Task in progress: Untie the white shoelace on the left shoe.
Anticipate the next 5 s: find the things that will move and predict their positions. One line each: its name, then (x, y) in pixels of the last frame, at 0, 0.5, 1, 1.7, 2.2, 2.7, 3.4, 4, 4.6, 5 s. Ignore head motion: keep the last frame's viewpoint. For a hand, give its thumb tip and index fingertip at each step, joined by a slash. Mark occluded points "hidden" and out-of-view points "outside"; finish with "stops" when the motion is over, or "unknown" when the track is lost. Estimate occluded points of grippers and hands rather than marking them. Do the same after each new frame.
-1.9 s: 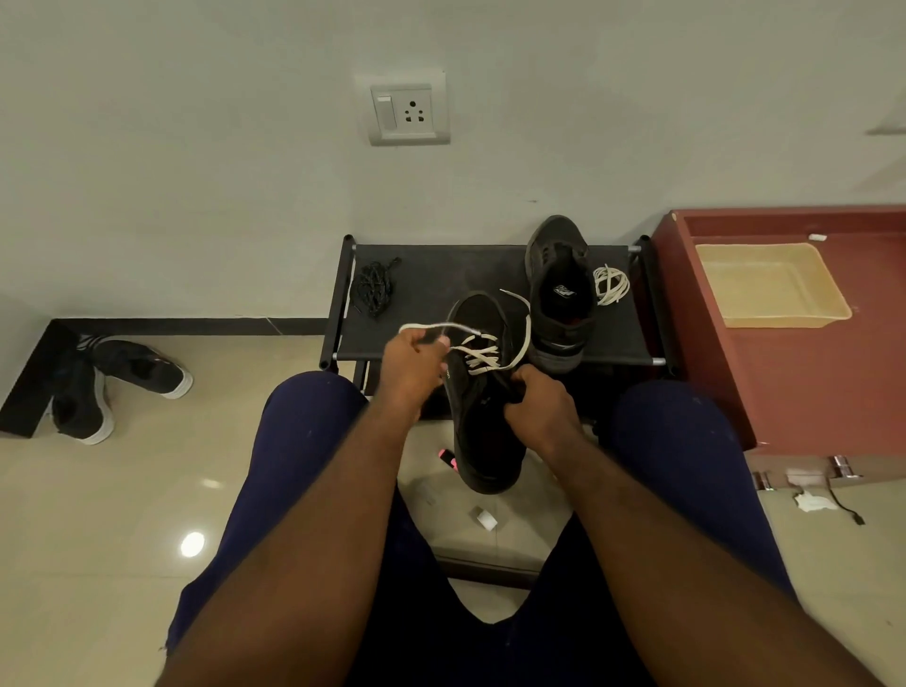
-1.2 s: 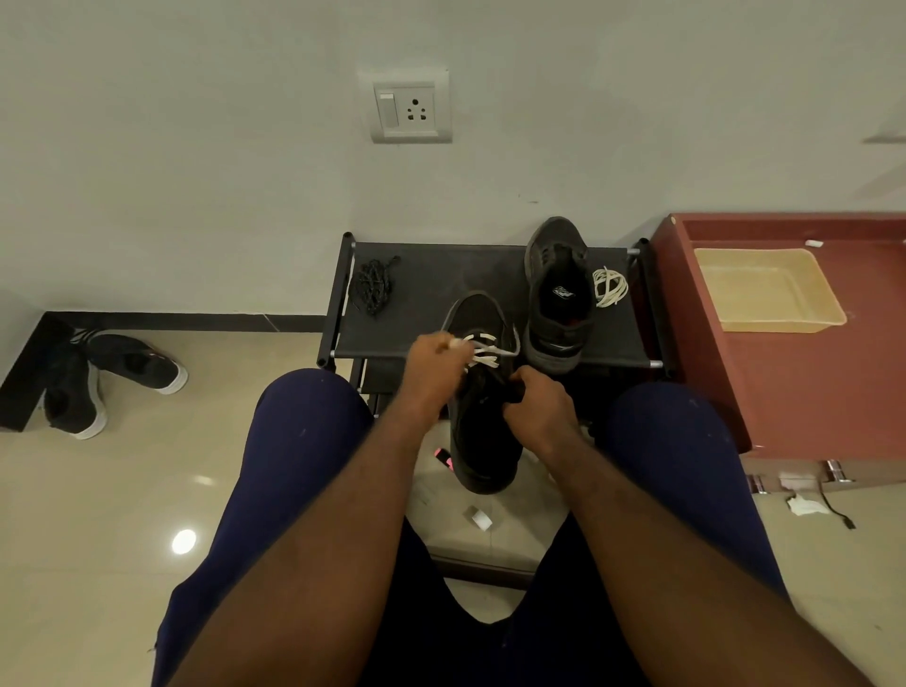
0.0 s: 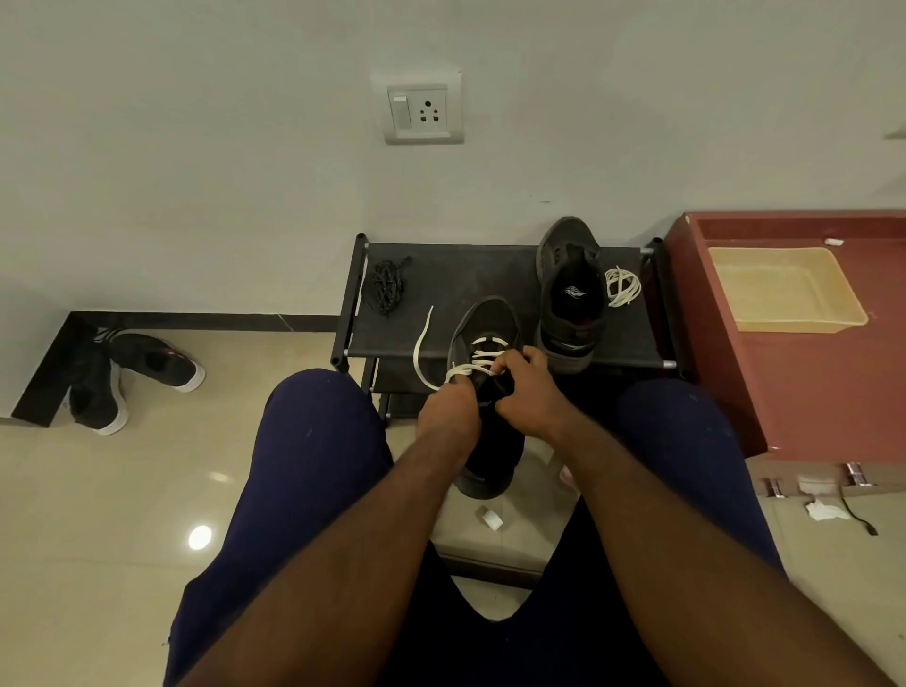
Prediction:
white shoelace: (474, 364) (495, 364) (489, 359) (486, 339) (493, 336) (489, 340) (493, 342) (492, 341) (492, 349) (491, 341)
left hand: (461, 402)/(460, 391) (470, 413)/(465, 394) (469, 404)/(466, 402) (473, 377)/(463, 386) (481, 344)/(487, 331) (469, 334)/(475, 336) (483, 340)/(487, 342) (496, 353)/(489, 355) (480, 325)/(479, 318) (466, 322)/(471, 327)
right hand: (500, 409)/(491, 378) (579, 297)/(575, 304) (504, 409)/(528, 406) (517, 382)/(521, 396) (513, 389)/(514, 380) (510, 389)/(511, 385) (513, 396)/(515, 383) stops

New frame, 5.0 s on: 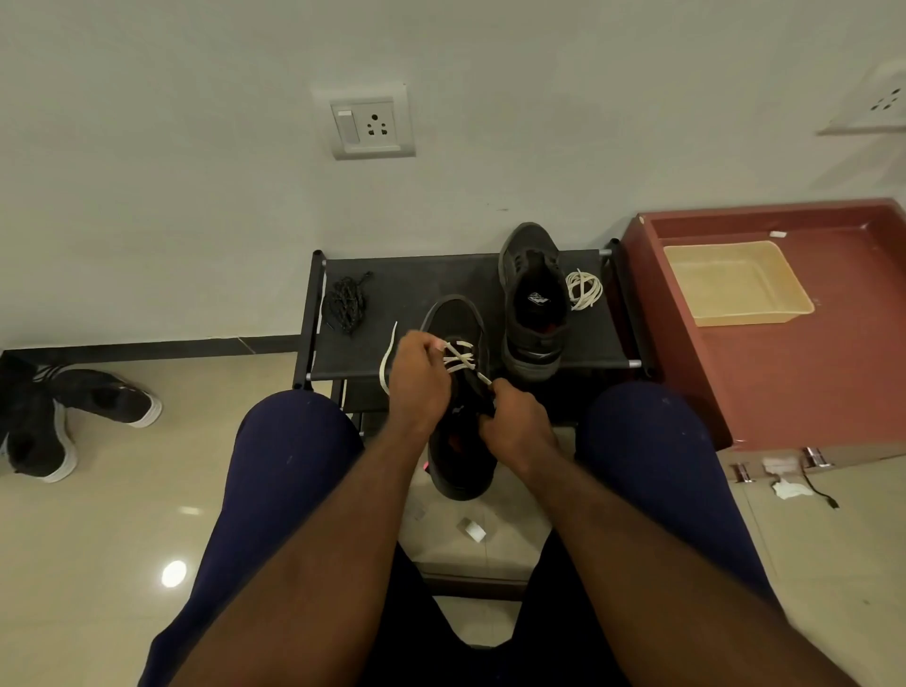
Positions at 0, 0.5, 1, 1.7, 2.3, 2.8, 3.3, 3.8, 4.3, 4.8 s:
white shoelace: (457, 357) (454, 355) (458, 361) (461, 358) (444, 367) (433, 371) (429, 374) (432, 377) stops
left hand: (430, 339)/(435, 343) (461, 374)/(466, 354) (433, 351)/(441, 352) (455, 364)/(450, 361) (398, 344)/(368, 325) (443, 398)/(428, 411) (437, 417)/(434, 411) (440, 413)/(439, 407) (438, 419)/(437, 401) (452, 409)/(447, 408)
right hand: (482, 414)/(487, 401) (485, 415)/(490, 401) (485, 420)/(488, 401) (486, 419)/(489, 399) (482, 416)/(487, 399) (485, 401)/(491, 403) (467, 372)/(470, 370) (470, 367)/(470, 372) (461, 381)/(449, 356) (485, 356)/(484, 357)

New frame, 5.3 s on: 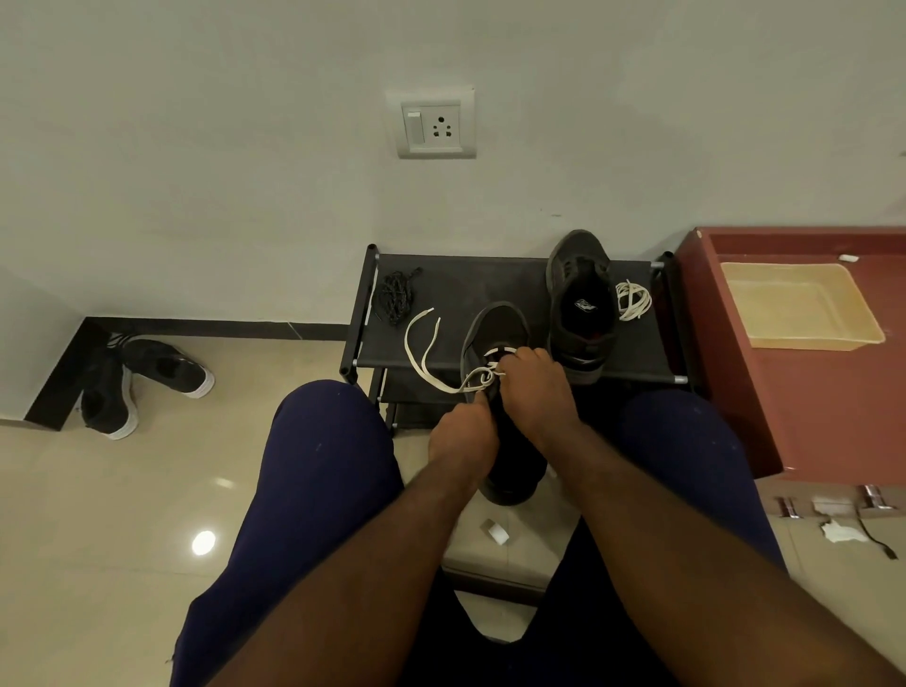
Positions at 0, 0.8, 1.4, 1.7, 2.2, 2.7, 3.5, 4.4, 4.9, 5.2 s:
right hand: (506, 367)/(500, 366) (518, 354)/(514, 360) (526, 354)/(526, 364) (542, 335)/(543, 339) (536, 347)/(529, 350) (519, 368)/(517, 375) (529, 361)/(523, 364) (511, 368)/(509, 376) (521, 352)/(516, 358) (512, 375)/(511, 375)

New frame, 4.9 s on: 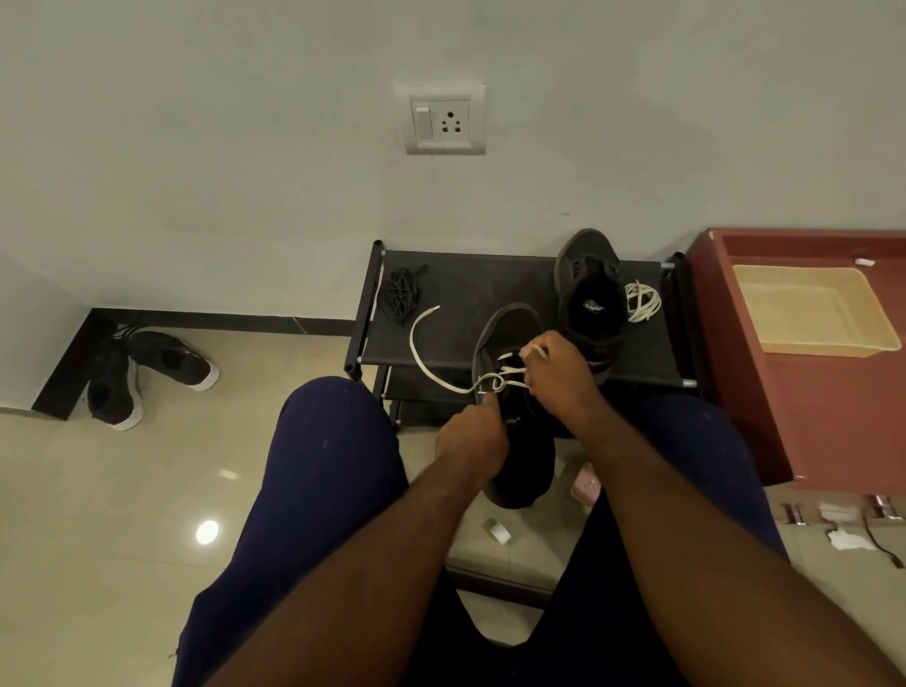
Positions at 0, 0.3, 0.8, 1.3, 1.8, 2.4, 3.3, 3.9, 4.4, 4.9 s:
white shoelace: (494, 378) (492, 379) (504, 375) (500, 360) (501, 369) (509, 367) (510, 357) (516, 364) stops
left hand: (495, 416)/(490, 406) (494, 419)/(491, 407) (495, 417)/(491, 406) (489, 395)/(491, 393) (505, 379)/(487, 401) (489, 346)/(484, 337) (482, 345)/(477, 324) (512, 375)/(501, 369) (497, 371)/(499, 379) (500, 377)/(496, 378)
right hand: (528, 352)/(523, 359) (518, 376)/(517, 375) (586, 320)/(580, 318) (529, 383)/(548, 358) (531, 420)/(547, 356) (537, 417)/(537, 380) (540, 406)/(545, 382) (540, 415)/(542, 394) stops

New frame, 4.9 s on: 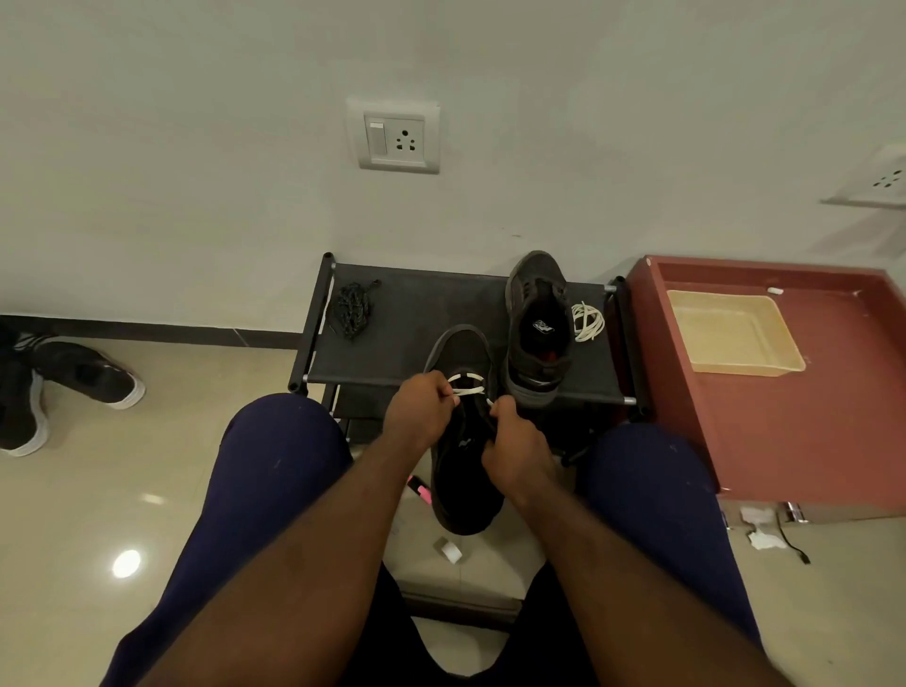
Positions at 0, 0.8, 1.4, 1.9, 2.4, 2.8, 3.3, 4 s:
left hand: (452, 397)/(448, 398) (449, 400)/(447, 401) (425, 381)/(431, 380) (446, 396)/(448, 400) (436, 397)/(436, 393) (441, 394)/(441, 396) (423, 377)/(434, 370) (451, 379)/(451, 387)
right hand: (495, 442)/(494, 419) (492, 444)/(491, 419) (487, 442)/(488, 420) (492, 445)/(491, 420) (477, 438)/(484, 419) stops

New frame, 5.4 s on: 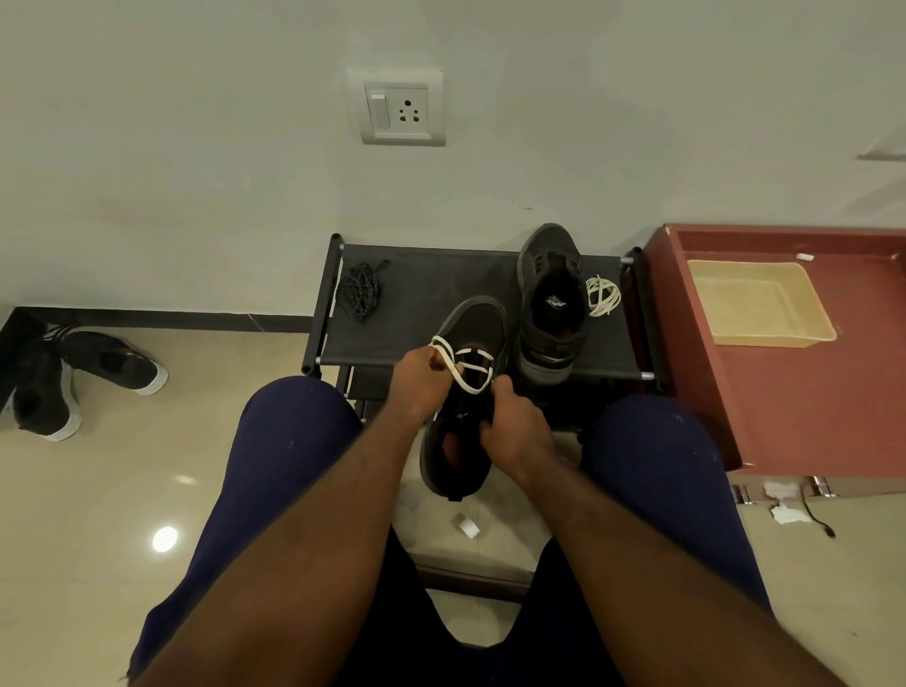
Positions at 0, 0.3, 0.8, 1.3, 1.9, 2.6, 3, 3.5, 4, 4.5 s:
white shoelace: (463, 367) (464, 371) (445, 341) (455, 362) (462, 360) (461, 359) (422, 351) (450, 375) (459, 361) (418, 350)
left hand: (457, 365)/(449, 375) (455, 370)/(445, 380) (412, 321)/(404, 310) (468, 377)/(460, 359) (465, 362)/(468, 366) (461, 351)/(466, 356) (478, 371)/(481, 357) (414, 330)/(415, 323) (469, 348)/(467, 358) (482, 369)/(471, 375)

